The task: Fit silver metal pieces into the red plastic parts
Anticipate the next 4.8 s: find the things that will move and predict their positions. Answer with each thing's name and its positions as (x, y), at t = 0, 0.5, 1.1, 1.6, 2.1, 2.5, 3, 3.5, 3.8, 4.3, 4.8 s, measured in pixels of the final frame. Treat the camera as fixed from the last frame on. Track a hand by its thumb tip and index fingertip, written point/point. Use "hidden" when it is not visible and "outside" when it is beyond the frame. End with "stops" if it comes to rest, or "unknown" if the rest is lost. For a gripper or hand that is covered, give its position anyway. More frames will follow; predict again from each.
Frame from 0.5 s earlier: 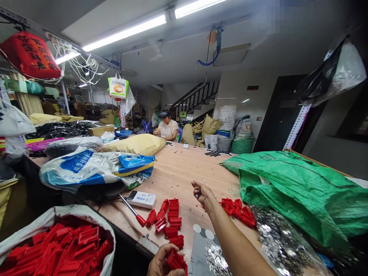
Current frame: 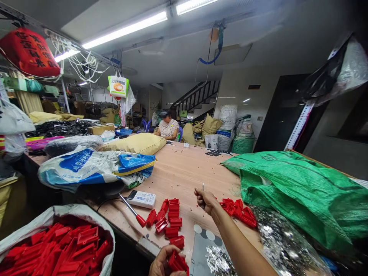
small screwdriver: (203, 196) (209, 228) outside outside outside outside outside outside hidden hidden hidden
red plastic part: hidden hidden (186, 269) (192, 275) (196, 275) (196, 275) (198, 275) outside (201, 274) outside outside
right hand: (196, 186)/(194, 187) (199, 229)/(203, 238) outside outside outside outside/(222, 273) (243, 265)/(236, 262) (241, 267)/outside outside/(215, 272) outside/(204, 259) outside/(204, 273)

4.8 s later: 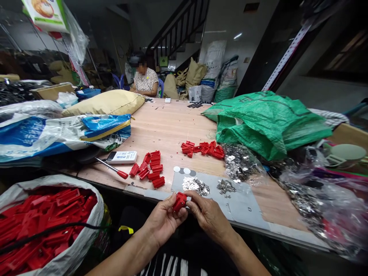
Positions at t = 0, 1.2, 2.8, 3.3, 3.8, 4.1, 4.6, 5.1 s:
red plastic part: (180, 202) (144, 171) hidden hidden hidden hidden hidden hidden
large handful of red plastic parts: (155, 169) (155, 169) (155, 169) (155, 169) (160, 158) (163, 164) (161, 163) (152, 161)
left hand: (176, 193)/(180, 197) (152, 175)/(154, 175) unknown
right hand: (187, 201)/(180, 195) (161, 166)/(161, 154) unknown

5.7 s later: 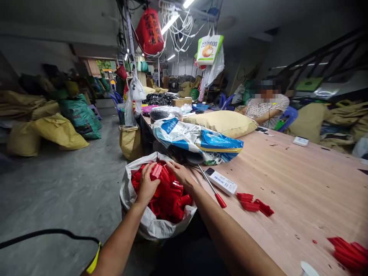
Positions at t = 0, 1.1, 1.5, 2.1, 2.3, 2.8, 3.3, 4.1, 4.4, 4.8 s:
small screwdriver: hidden hidden hidden hidden hidden (245, 211) (275, 221) (281, 230) (280, 230) (282, 235)
small handful of red plastic parts: (253, 204) (248, 204) (255, 209) (187, 198) hidden hidden hidden hidden hidden hidden
left hand: (157, 179)/(158, 163) (170, 168)/(178, 166) (170, 169)/(178, 167) (160, 166)/(170, 163) (159, 167)/(169, 163) (219, 181)/(218, 176) (258, 195)/(259, 192) (272, 197)/(266, 200) (282, 206)/(268, 202) (280, 205)/(268, 205)
right hand: (166, 163)/(165, 164) (244, 205)/(248, 197) (248, 209)/(251, 204) (181, 205)/(181, 191) (172, 192)/(169, 185) (244, 187)/(239, 184) (272, 202)/(268, 195) (277, 206)/(273, 200) (276, 206)/(272, 201) (278, 209)/(274, 205)

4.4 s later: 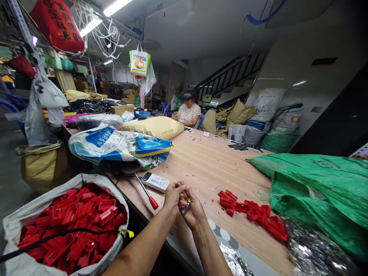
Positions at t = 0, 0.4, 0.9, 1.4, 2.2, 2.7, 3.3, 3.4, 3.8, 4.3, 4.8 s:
small screwdriver: (189, 202) (189, 205) (201, 218) (236, 275) hidden hidden hidden hidden hidden hidden hidden
pile of red plastic parts: (252, 213) (252, 213) (252, 213) (252, 213) (252, 213) (240, 211) (241, 212) (238, 212) (211, 207) (195, 207) (193, 205)
red plastic part: hidden hidden hidden hidden hidden hidden hidden hidden (226, 193) (218, 182) (205, 192)
left hand: (188, 183)/(182, 184) (187, 183)/(182, 186) (194, 197)/(191, 198) (206, 240)/(204, 230) outside/(202, 275) (232, 246)/(227, 216) (244, 236)/(238, 211) (236, 230)/(232, 212) (209, 220)/(208, 207) (198, 225)/(196, 202) (197, 224)/(196, 214)
right hand: (186, 185)/(184, 182) (187, 186)/(184, 185) (197, 197)/(194, 194) (224, 248)/(211, 239) (266, 240)/(263, 234) (258, 214)/(268, 207) (245, 217)/(246, 210) (240, 215)/(239, 208) (213, 208)/(212, 200) (211, 192)/(210, 182) (203, 197)/(203, 191)

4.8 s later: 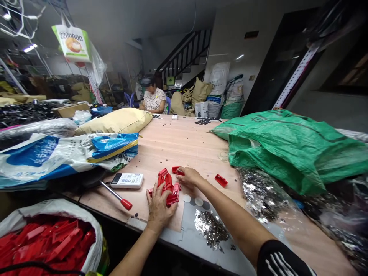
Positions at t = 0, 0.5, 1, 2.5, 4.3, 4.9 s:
red plastic part: (221, 180) (204, 183) (187, 186) (194, 255) hidden (202, 249)
left hand: (174, 203)/(172, 195) (176, 208)/(174, 193) (178, 208)/(174, 192) (201, 263)/(190, 243) unknown
right hand: (177, 177)/(176, 171) (203, 172)/(204, 164) (184, 183)/(183, 181) (256, 247)/(252, 245) (279, 266)/(277, 263) (225, 263)/(220, 262)

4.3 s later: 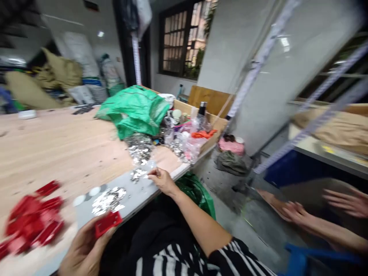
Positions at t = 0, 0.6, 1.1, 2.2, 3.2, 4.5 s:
small screwdriver: hidden hidden hidden (130, 223) (121, 217) hidden
red plastic part: hidden (90, 224) (87, 229) (111, 239) (98, 241) (78, 239)
right hand: (147, 177)/(147, 176) (107, 211)/(103, 215) (101, 216)/(95, 221) (113, 228)/(123, 222) (106, 229)/(109, 222) (126, 193)/(128, 195)

